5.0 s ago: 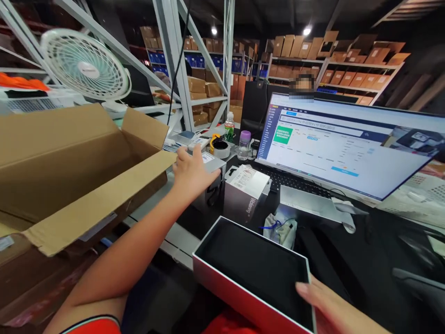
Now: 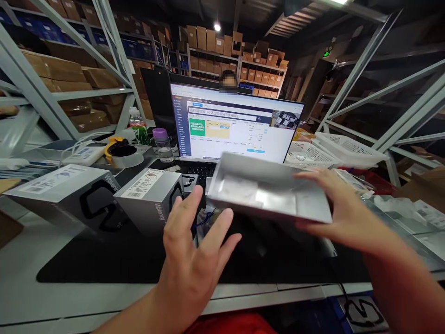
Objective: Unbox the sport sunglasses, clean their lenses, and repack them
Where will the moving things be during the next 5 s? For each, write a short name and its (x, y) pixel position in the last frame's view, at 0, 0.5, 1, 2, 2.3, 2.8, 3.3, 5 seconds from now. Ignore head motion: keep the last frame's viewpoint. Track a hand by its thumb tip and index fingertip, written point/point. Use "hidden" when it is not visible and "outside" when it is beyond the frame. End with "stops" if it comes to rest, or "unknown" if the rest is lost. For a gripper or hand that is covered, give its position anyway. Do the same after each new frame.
silver box tray: (268, 190) (283, 245) (123, 313) (104, 261) stops
left hand: (224, 235)/(227, 221) (196, 287)/(181, 250) outside/(71, 293) (89, 300)/(12, 315) (124, 332)/outside (175, 326)/(179, 332) (231, 288)/(234, 295) unknown
right hand: (299, 217)/(295, 177) (311, 261)/(303, 203) outside/(181, 251) (210, 222)/(199, 225) (206, 226)/(202, 229) (227, 211)/(214, 208) (284, 217)/(277, 216) (232, 178)/(231, 181)

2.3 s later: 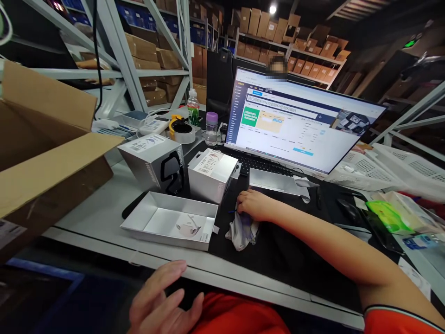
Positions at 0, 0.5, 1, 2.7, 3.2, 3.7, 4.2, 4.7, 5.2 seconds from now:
card with purple sunglasses picture: hidden hidden hidden (281, 179) (278, 170) (270, 183) hidden hidden hidden
sport sunglasses: (252, 226) (252, 226) (252, 226) (252, 226) (252, 226) (252, 226) (250, 228) (260, 208) (291, 192)
left hand: (190, 280)/(184, 292) (225, 291)/(229, 298) (278, 280)/(281, 287) unknown
right hand: (246, 213)/(241, 214) (275, 205)/(262, 199) (341, 229)/(330, 225) (277, 173)/(275, 176) (283, 169)/(281, 174) (282, 184)/(274, 179) (250, 215)/(242, 215) (269, 192)/(266, 188) (300, 194)/(307, 198)

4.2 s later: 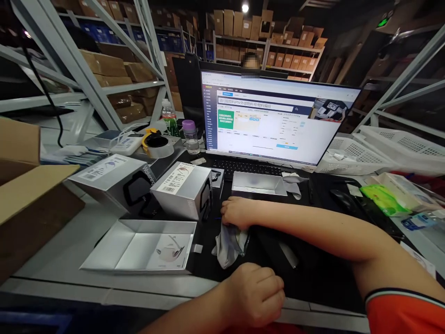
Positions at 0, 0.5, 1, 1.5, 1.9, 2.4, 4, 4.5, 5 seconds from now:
sport sunglasses: (240, 238) (241, 219) (270, 198) (283, 193) (282, 198) (275, 204) hidden (230, 153) (257, 171)
left hand: (282, 300)/(281, 299) (257, 268)/(252, 267) (269, 213)/(270, 213) (267, 204)/(267, 208) (287, 221)/(289, 171) (276, 210)/(281, 200) unknown
right hand: (237, 225)/(229, 225) (247, 200)/(242, 197) (277, 200)/(285, 204) (315, 197)/(312, 197) (311, 186)/(300, 170) (292, 195)/(284, 162) (334, 196)/(332, 197) (239, 223)/(232, 219) (301, 188)/(301, 186)

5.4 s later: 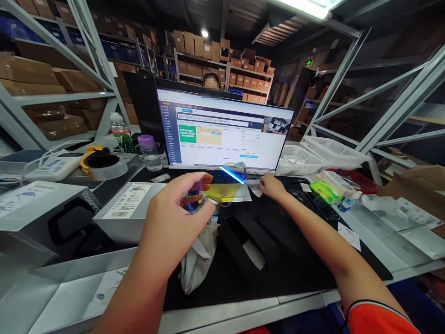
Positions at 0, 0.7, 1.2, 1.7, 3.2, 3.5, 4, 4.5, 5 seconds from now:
sport sunglasses: (221, 186) (232, 183) (254, 183) (255, 200) (236, 205) (243, 222) (229, 220) (234, 219) (242, 228)
light gray cleaning cloth: (256, 187) (247, 210) (240, 209) (268, 205) (292, 204) (310, 186) (268, 222) (236, 243) (253, 246)
left hand: (208, 198)/(214, 177) (223, 195)/(224, 172) (241, 200)/(248, 176) (243, 203)/(259, 183) (211, 215)/(238, 188) (212, 222)/(247, 202) (212, 222)/(235, 202) (225, 219)/(234, 216) (232, 220)/(241, 213)
right hand: (255, 172)/(256, 168) (256, 188)/(242, 185) (244, 199)/(265, 211) (282, 179)/(292, 197) (313, 189)/(310, 188) (316, 188)/(319, 199) (272, 221)/(279, 246) (237, 233)/(257, 239) (248, 242)/(274, 245)

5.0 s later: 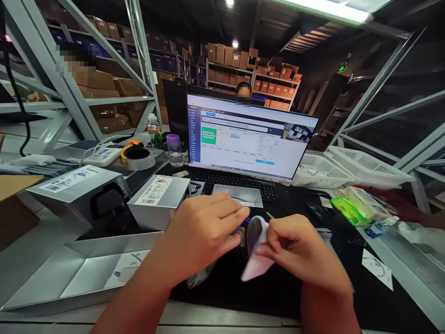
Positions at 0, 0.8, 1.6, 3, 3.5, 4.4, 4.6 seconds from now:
sport sunglasses: (249, 232) (255, 222) (270, 194) (277, 194) (266, 192) (264, 245) (266, 246)
light gray cleaning cloth: (259, 252) (250, 256) (267, 243) (262, 232) (249, 231) (286, 256) (269, 270)
left hand: (240, 222)/(250, 217) (246, 224)/(254, 221) (246, 212)/(257, 206) unknown
right hand: (254, 248)/(281, 257) (256, 234)/(280, 247) (267, 219)/(281, 250) (280, 210)/(291, 228) (263, 210)/(286, 235) (286, 231)/(315, 237) (262, 239)/(291, 243)

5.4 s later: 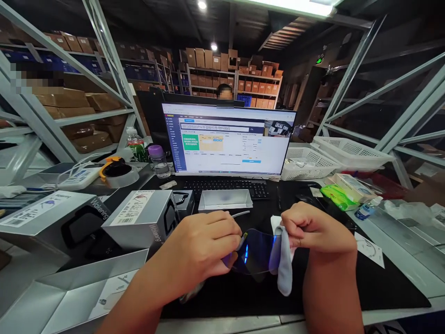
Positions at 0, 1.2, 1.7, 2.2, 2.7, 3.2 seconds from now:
sport sunglasses: (252, 253) (258, 251) (255, 252) (255, 251) (255, 243) (251, 242)
light gray cleaning cloth: (282, 255) (295, 246) (299, 212) (295, 203) (283, 201) (258, 197)
left hand: (236, 246)/(237, 253) (233, 246)/(235, 254) (230, 247)/(232, 257) (232, 245)/(232, 255) (229, 238)/(231, 249) (231, 238)/(233, 243)
right hand: (284, 246)/(307, 236) (295, 234)/(307, 227) (293, 201)/(302, 200) (293, 189)/(294, 178) (295, 184)/(296, 187) (276, 196)/(280, 213)

